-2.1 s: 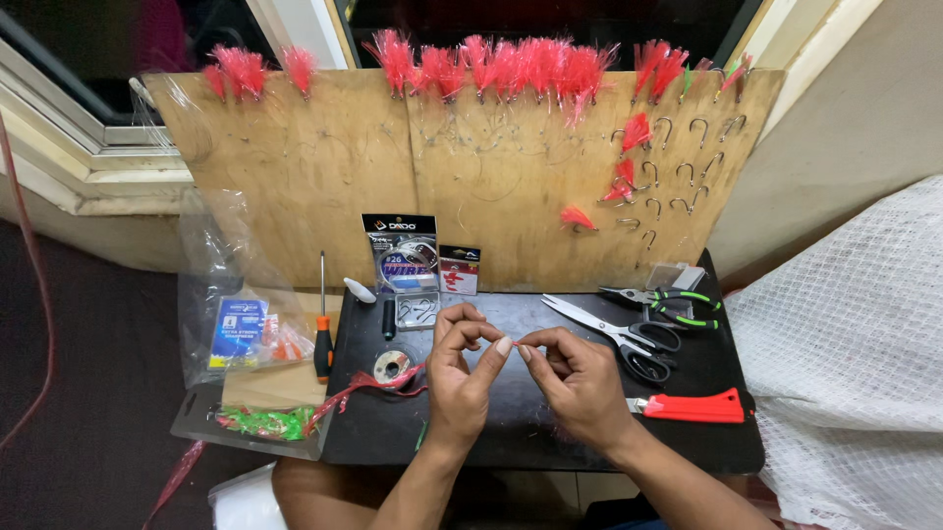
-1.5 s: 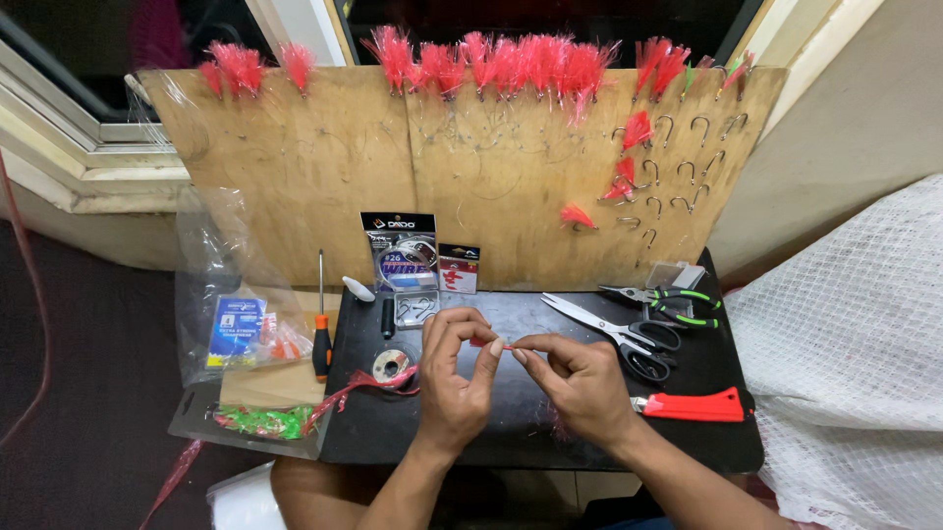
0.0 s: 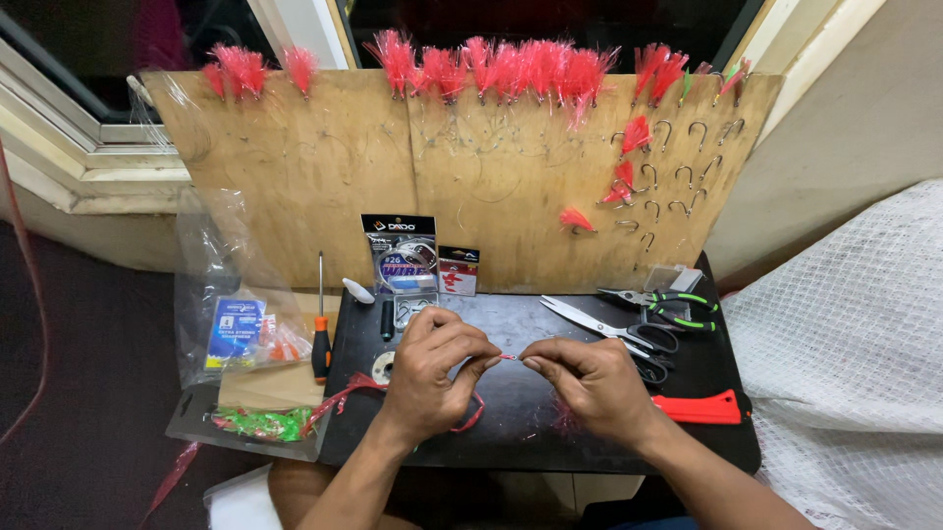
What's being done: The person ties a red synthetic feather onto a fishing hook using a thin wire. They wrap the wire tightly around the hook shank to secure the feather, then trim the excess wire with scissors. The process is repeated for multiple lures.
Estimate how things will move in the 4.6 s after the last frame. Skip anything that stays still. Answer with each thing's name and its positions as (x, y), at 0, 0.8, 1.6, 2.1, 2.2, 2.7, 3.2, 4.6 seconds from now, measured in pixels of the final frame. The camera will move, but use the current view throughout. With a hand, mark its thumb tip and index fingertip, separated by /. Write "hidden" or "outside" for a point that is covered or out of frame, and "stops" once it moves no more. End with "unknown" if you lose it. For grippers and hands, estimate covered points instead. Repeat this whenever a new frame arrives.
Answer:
hook with slim red feather: (502, 356) (509, 346) (497, 346) (506, 358) (506, 361) (512, 366) (499, 349) (495, 330)
left hand: (503, 354)/(498, 354) (506, 348)/(506, 344) (501, 353)/(508, 317) (506, 358)/(511, 331) (506, 362)/(514, 339) (507, 367)/(515, 351) (498, 358)/(478, 308) (511, 348)/(511, 335)
right hand: (528, 363)/(525, 363) (545, 356)/(544, 359) (529, 364)/(527, 354) (528, 356)/(524, 353) (531, 357)/(522, 351) (532, 361)/(525, 355) (528, 354)/(523, 350) (520, 344)/(511, 343)

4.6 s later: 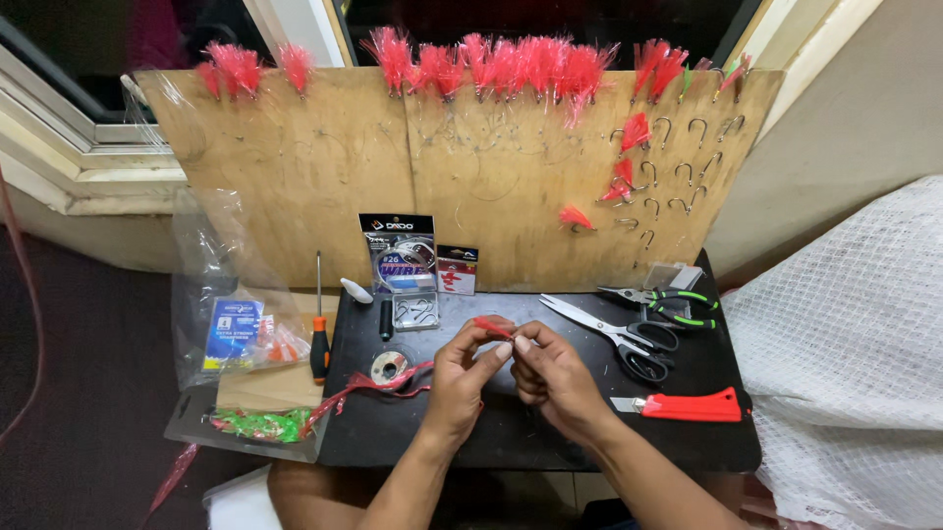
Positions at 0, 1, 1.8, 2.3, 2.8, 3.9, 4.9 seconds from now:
hook with slim red feather: (494, 328) (457, 286) (496, 315) (506, 315) (511, 312) (535, 327) (546, 336)
black-handled scissors: (613, 333) (607, 328) (543, 327) (535, 328) stops
small black-handled pliers: hidden hidden hidden (629, 344) (653, 334) (578, 346) (580, 350)
fluffy red feather lure: hidden (522, 370) (522, 370) (522, 370) (522, 370) (522, 370) (513, 388)
left hand: (510, 346)/(511, 332) (472, 308)/(472, 299) (506, 339)/(503, 336) (516, 338)/(516, 338) (519, 336)/(517, 339) (541, 357)/(535, 352) (521, 344)/(504, 376)
right hand: (519, 342)/(511, 341) (617, 358)/(620, 327) (582, 351)/(578, 322) (641, 373)/(649, 337) (658, 364)/(665, 322) (613, 362)/(602, 337) (598, 364)/(601, 346)

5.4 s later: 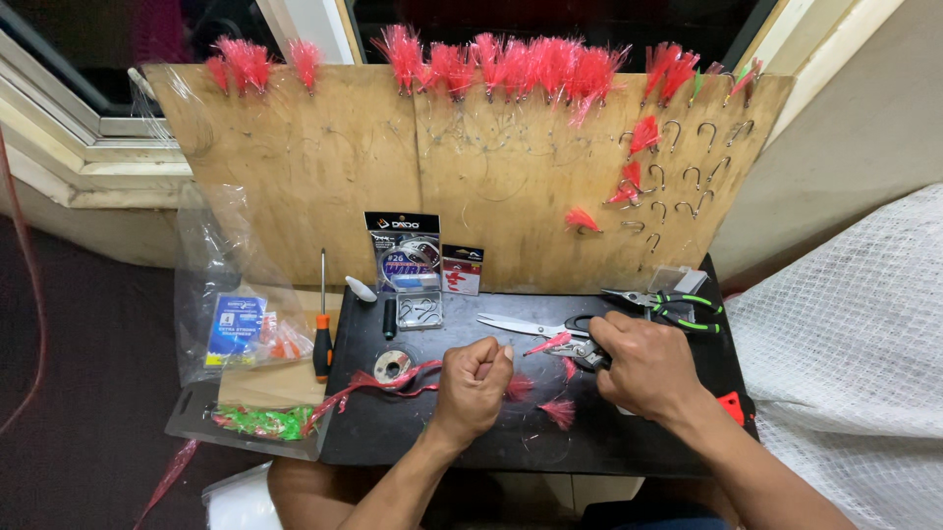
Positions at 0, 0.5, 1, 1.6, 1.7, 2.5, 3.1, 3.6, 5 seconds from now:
hook with slim red feather: (548, 344) (543, 336) (542, 320) (540, 338) (543, 343) (546, 338) (550, 330) (561, 314) (555, 315)
small black-handled pliers: (586, 353) (580, 350) (576, 348) (574, 340) (578, 342) (585, 340) (591, 336) (605, 317) (599, 315)
fluffy red feather lure: (519, 387) (508, 385) (513, 385) (513, 385) (513, 385) (513, 385) (491, 373) hidden hidden
fluffy red feather lure: (558, 412) (558, 412) (558, 412) (558, 412) (558, 412) (558, 412) (525, 405) (506, 393) (497, 388)
left hand: (511, 349)/(481, 382) (520, 343)/(528, 339) (529, 346)/(533, 357) (523, 353)/(516, 365) (524, 355)/(513, 367) (510, 334)/(477, 366) (502, 331)/(470, 359) (488, 360)/(491, 348) (534, 337)/(542, 326)
right hand: (615, 368)/(612, 347) (613, 364)/(602, 344) (605, 362)/(603, 337) (599, 360)/(593, 328) (603, 355)/(597, 329) (606, 360)/(598, 334) (607, 351)/(602, 326) (620, 327)/(617, 314) (611, 322)/(611, 311)

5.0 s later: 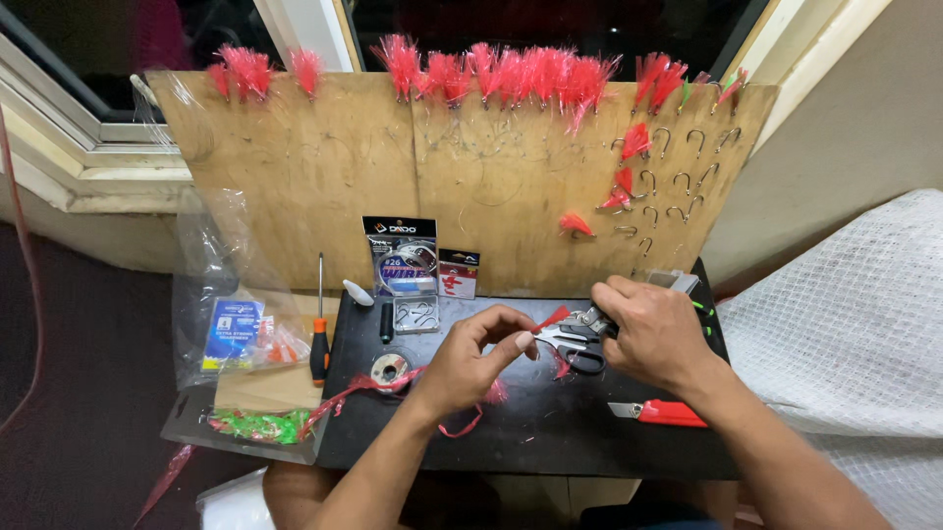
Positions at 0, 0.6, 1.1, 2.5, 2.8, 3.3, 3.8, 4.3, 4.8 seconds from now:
hook with slim red feather: (551, 319) (563, 334) (549, 337) (490, 304) (490, 301) (482, 295) (492, 299) stops
black-handled scissors: (557, 340) (557, 340) (557, 340) (544, 339) (555, 314) (577, 320) (566, 331) (563, 337) (571, 340)
small black-handled pliers: (594, 319) (602, 336) (621, 340) hidden hidden hidden (633, 352) stops
left hand: (530, 341)/(538, 330) (539, 349)/(539, 349) (529, 354)/(534, 355) (492, 333)/(494, 327) (491, 329)/(493, 325) (485, 326)/(488, 317) (497, 335)/(497, 326) stops
right hand: (605, 327)/(606, 316) (605, 361)/(606, 328) (623, 367)/(621, 329) (583, 356)/(590, 334) (609, 342)/(609, 307) (622, 353)/(629, 311) (616, 357)/(616, 317) (617, 355)/(614, 323) (608, 364)/(614, 332)

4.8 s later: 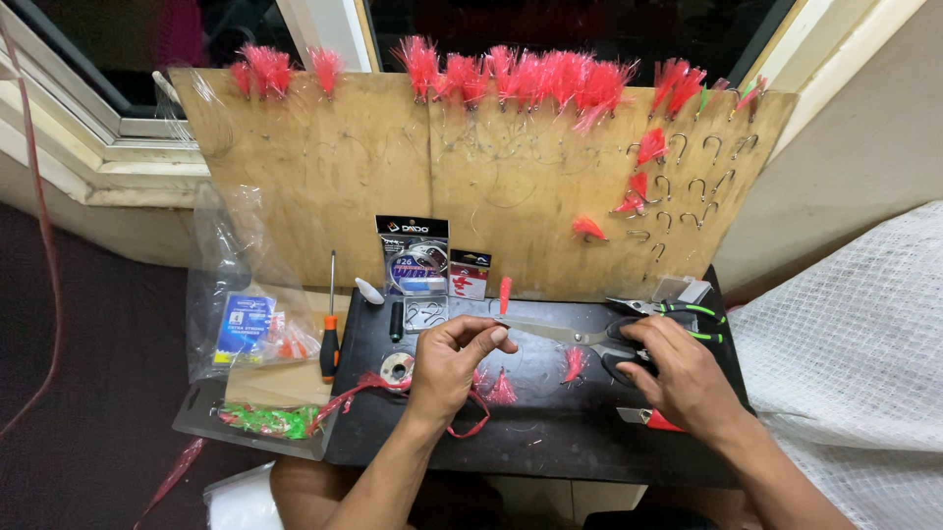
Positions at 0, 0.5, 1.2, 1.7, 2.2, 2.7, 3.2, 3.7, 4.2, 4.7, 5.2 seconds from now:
hook with slim red feather: (504, 296) (478, 296) (474, 328) (476, 331) (482, 331) (501, 325) (555, 323) (542, 314) (534, 318) (520, 317) (505, 300)
black-handled scissors: (589, 339) (605, 328) (564, 319) stops
fluffy red feather lure: (575, 364) (575, 364) (575, 364) (575, 364) (575, 364) (570, 359) hidden hidden hidden hidden (536, 361)
left hand: (504, 330)/(506, 331) (475, 323)/(480, 317) (473, 356)/(476, 355) (476, 358)/(478, 357) (480, 360)/(484, 358) (499, 353)/(499, 346) (548, 343)/(544, 338) (539, 337)/(534, 333) (532, 341)/(526, 337) (520, 343)/(514, 340) (496, 327)/(493, 324)
right hand: (618, 365)/(625, 334) (632, 355)/(635, 330) (602, 324)/(594, 324) (577, 343)/(583, 341) (576, 344)/(580, 339) (572, 346)/(580, 334) (557, 357)/(562, 351) (570, 355)/(566, 338) (568, 357)/(570, 342) (584, 342)/(588, 343) (571, 345)/(575, 346)

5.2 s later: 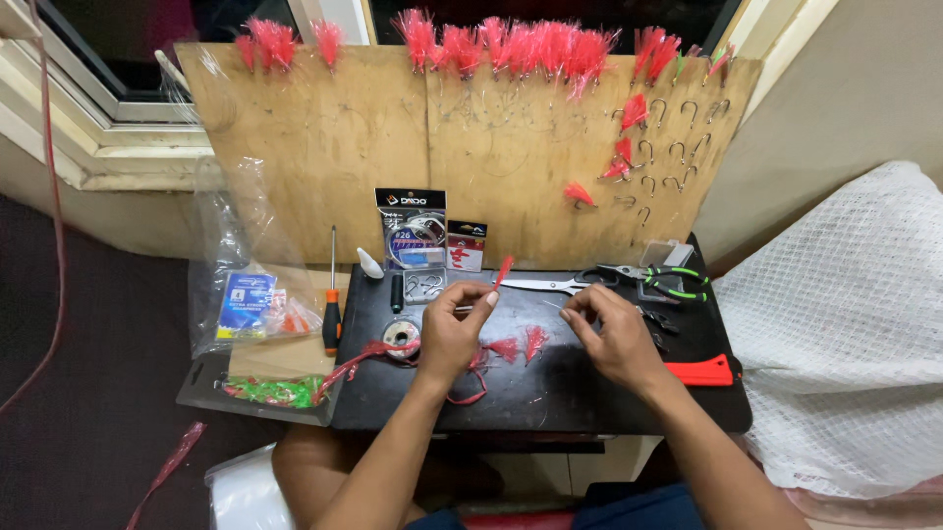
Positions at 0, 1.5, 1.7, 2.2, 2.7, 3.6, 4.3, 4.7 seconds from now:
hook with slim red feather: (502, 272) (509, 265) (512, 264) (515, 262) (520, 264) (516, 265) (524, 269) (526, 270)
left hand: (494, 298)/(491, 296) (507, 283)/(504, 287) (508, 283)/(506, 290) (510, 278)/(505, 282) (514, 282)/(510, 286) (509, 282)/(507, 286) (515, 284)/(513, 292) (518, 287)/(513, 294)
right hand: (566, 313)/(570, 315) (521, 270)/(521, 270) (520, 277)/(520, 278) (528, 276)/(529, 277) (522, 279)/(523, 279) (521, 288)/(518, 286) (523, 286)/(522, 283) (531, 279)/(528, 278)

